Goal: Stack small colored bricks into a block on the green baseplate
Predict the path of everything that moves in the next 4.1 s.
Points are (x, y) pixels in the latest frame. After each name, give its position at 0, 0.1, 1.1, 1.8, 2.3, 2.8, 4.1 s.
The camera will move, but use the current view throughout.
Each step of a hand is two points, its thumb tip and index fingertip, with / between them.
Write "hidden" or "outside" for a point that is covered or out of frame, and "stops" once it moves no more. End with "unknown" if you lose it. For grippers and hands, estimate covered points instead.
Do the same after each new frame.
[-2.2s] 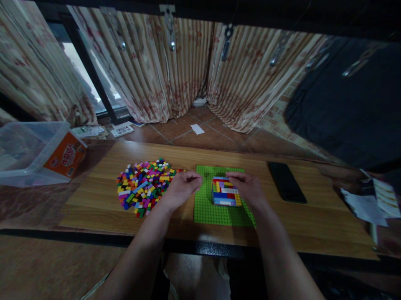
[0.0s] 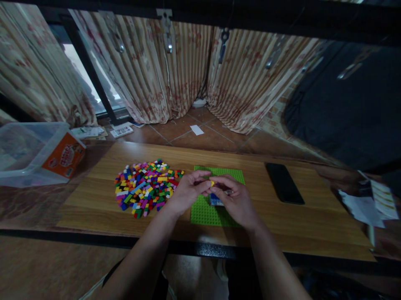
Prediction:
small yellow brick: (212, 183) (214, 184) (230, 185) (231, 182) (228, 182) stops
left hand: (214, 184)/(213, 176) (216, 184)/(215, 178) (210, 183)/(212, 181) (208, 183)/(211, 184) (208, 184)/(210, 184) (208, 186)/(211, 185) (208, 187)/(212, 187)
right hand: (212, 188)/(207, 182) (213, 189)/(208, 184) (231, 186)/(232, 185) (235, 182)/(232, 186) (229, 181)/(227, 183) (229, 181)/(226, 185) (226, 177)/(223, 178)

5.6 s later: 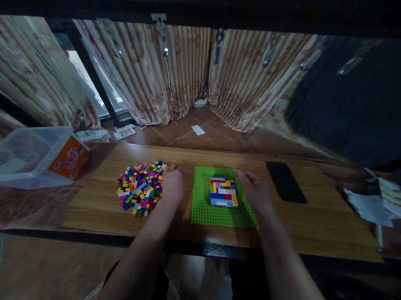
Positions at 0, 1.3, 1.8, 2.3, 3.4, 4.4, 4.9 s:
left hand: (182, 173)/(184, 175) (216, 183)/(215, 171) (211, 179)/(210, 178) (211, 182)/(212, 180) (211, 183)/(212, 182) (170, 162)/(169, 163) (138, 157)/(140, 157)
right hand: (238, 172)/(233, 174) (216, 182)/(210, 178) (234, 176)/(232, 175) (232, 178)/(225, 178) (229, 177)/(228, 174) (232, 173)/(229, 172) (176, 204)/(172, 202)

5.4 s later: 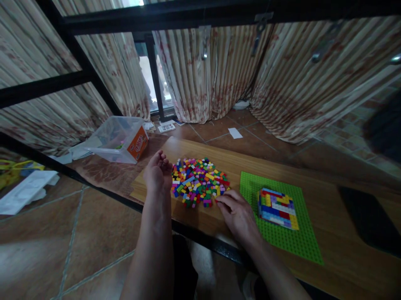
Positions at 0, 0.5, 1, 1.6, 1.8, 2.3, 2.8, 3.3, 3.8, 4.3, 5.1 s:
small yellow brick: hidden hidden hidden hidden hidden (213, 175) (252, 186) (291, 196) stops
left hand: (161, 152)/(161, 152) (164, 153)/(163, 152) (163, 153)/(162, 151) (161, 154)/(160, 151) (163, 154)/(162, 151) (165, 153)/(165, 150) (237, 169)/(234, 168) (266, 195)/(268, 196) (265, 196)/(267, 198) stops
right hand: (220, 202)/(213, 201) (206, 206)/(201, 202) (202, 197)/(197, 193) (179, 192)/(180, 188) (180, 190)/(182, 189) (214, 177)/(215, 178) (314, 198)/(307, 194) (301, 199)/(290, 193) (301, 202)/(289, 196) (293, 196)/(289, 192) (291, 198)/(288, 193)

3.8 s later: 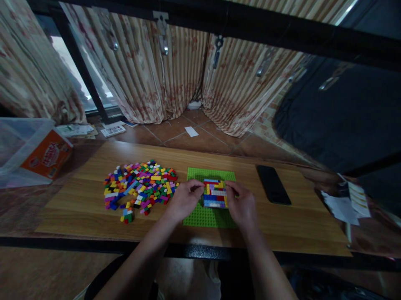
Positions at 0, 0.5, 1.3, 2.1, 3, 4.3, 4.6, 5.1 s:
left hand: (204, 189)/(207, 190) (204, 189)/(207, 191) (204, 190)/(207, 191) (204, 190)/(207, 191) (203, 191)/(207, 192) (203, 192)/(207, 192) (201, 192)/(206, 190) (132, 183)/(136, 181)
right hand: (229, 187)/(223, 184) (225, 183)/(224, 180) (224, 185)/(223, 181) (231, 173)/(227, 175) (221, 176)/(218, 181) (216, 179)/(214, 183) (219, 179)/(215, 182) (220, 177)/(218, 179)

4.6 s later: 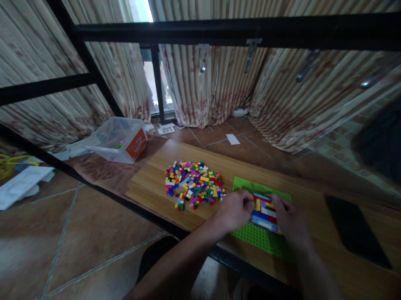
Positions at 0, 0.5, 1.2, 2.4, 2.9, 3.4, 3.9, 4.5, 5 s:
long light blue brick: (184, 182) hidden hidden (239, 200) (241, 195) (288, 195) (282, 205) (271, 206) (275, 208)
small purple brick: hidden hidden hidden (240, 196) (232, 189) hidden hidden hidden hidden
left hand: (251, 203)/(256, 203) (188, 177)/(190, 175) (188, 183)/(191, 180) (246, 196)/(238, 203) (235, 186)/(236, 187) (205, 177)/(207, 175) (209, 178)/(210, 175) (232, 186)/(235, 186) (274, 224)/(276, 206)
right hand: (274, 196)/(266, 198) (274, 194)/(268, 195) (278, 192)/(273, 192) (243, 197)/(239, 192) (249, 194)/(247, 190) (293, 199)/(290, 197) (289, 208)/(287, 205) (280, 209)/(278, 210) (281, 209)/(280, 209)

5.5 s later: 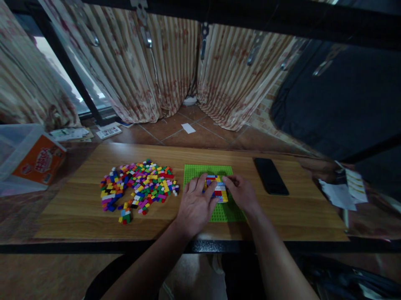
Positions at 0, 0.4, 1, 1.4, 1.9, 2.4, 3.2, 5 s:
left hand: (217, 199)/(217, 183) (217, 198)/(216, 184) (210, 194)/(205, 174) (210, 196)/(204, 175) (206, 192)/(198, 174) (98, 171)/(96, 164) (118, 167)/(127, 164) unknown
right hand: (223, 177)/(224, 181) (222, 178)/(221, 183) (231, 171)/(226, 180) (221, 176)/(219, 178) (222, 178)/(222, 179) (224, 174)/(225, 175) (220, 175)/(223, 174) (135, 210)/(131, 214)

